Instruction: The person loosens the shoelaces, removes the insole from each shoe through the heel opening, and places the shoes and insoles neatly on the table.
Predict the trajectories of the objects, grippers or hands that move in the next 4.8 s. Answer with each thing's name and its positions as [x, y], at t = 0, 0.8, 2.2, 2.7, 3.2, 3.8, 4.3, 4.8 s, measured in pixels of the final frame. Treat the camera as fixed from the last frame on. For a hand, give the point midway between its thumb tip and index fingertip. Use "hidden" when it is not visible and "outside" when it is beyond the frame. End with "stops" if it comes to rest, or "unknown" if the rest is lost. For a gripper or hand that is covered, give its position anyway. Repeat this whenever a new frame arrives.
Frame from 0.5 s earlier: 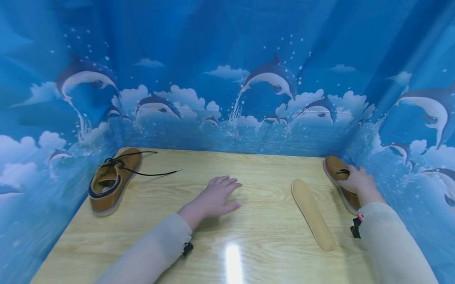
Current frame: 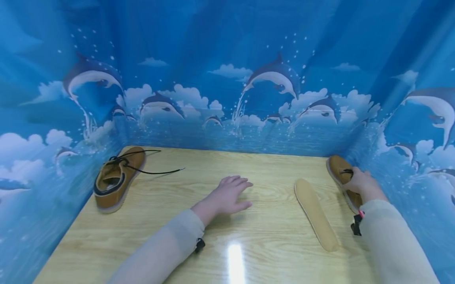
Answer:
tan leather shoe with black laces: [346, 182] [345, 186] [309, 181] [293, 184] [279, 189] [269, 192] [255, 196] [248, 203]
left hand: [252, 194] [260, 196] [263, 182] [262, 179] [263, 181] [258, 187] [243, 194] [230, 204]
right hand: [349, 178] [347, 181] [309, 177] [294, 183] [276, 189] [268, 193] [256, 198] [249, 206]

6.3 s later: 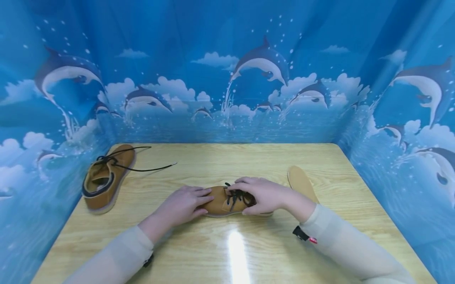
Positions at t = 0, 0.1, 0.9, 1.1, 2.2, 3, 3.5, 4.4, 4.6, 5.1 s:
right hand: [233, 200] [233, 196] [229, 191] [229, 190] [256, 150] [260, 172] [252, 172] [234, 200] [234, 201] [230, 185]

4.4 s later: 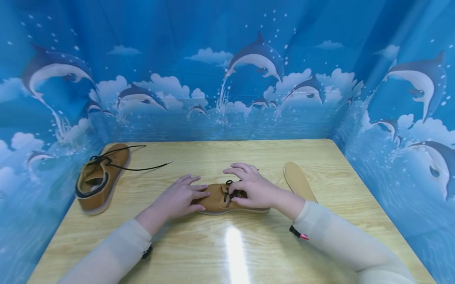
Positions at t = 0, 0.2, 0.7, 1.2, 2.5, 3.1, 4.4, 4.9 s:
right hand: [230, 198] [230, 199] [227, 182] [238, 154] [251, 154] [242, 179] [237, 186] [239, 170]

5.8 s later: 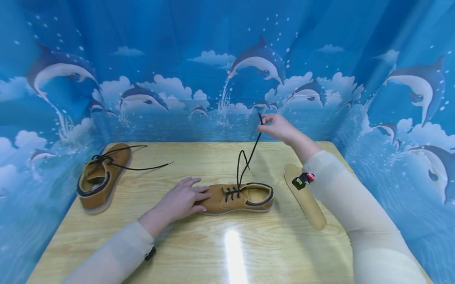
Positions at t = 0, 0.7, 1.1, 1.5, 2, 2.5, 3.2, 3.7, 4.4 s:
right hand: [259, 130] [257, 155] [255, 163] [250, 178] [248, 185] [248, 188] [250, 194] [248, 196] [243, 197]

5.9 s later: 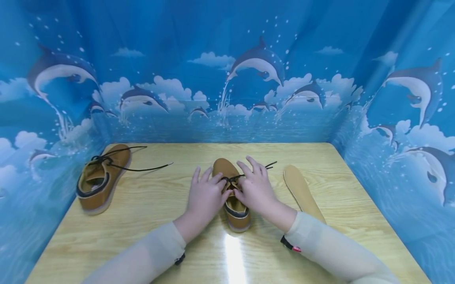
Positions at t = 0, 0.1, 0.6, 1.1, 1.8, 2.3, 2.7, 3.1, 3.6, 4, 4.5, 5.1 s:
left hand: [228, 187] [228, 187] [224, 188] [213, 190] [217, 190] [215, 187] [211, 192] [213, 194] [218, 191] [216, 189] [212, 166] [221, 160]
right hand: [238, 190] [238, 189] [242, 186] [250, 187] [244, 187] [250, 184] [256, 184] [252, 183] [247, 186] [248, 189] [248, 192] [248, 195]

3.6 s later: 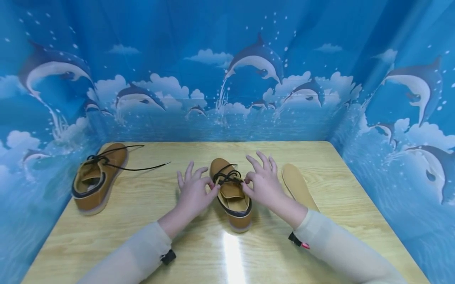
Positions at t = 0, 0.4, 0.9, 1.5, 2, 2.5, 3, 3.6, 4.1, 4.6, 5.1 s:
left hand: [216, 191] [214, 189] [210, 166] [219, 159] [222, 162] [217, 167] [209, 174] [203, 187] [203, 189] [209, 186] [205, 190]
right hand: [245, 186] [247, 189] [247, 192] [246, 195] [247, 197] [252, 191] [248, 183] [245, 176] [248, 175] [250, 180] [248, 184]

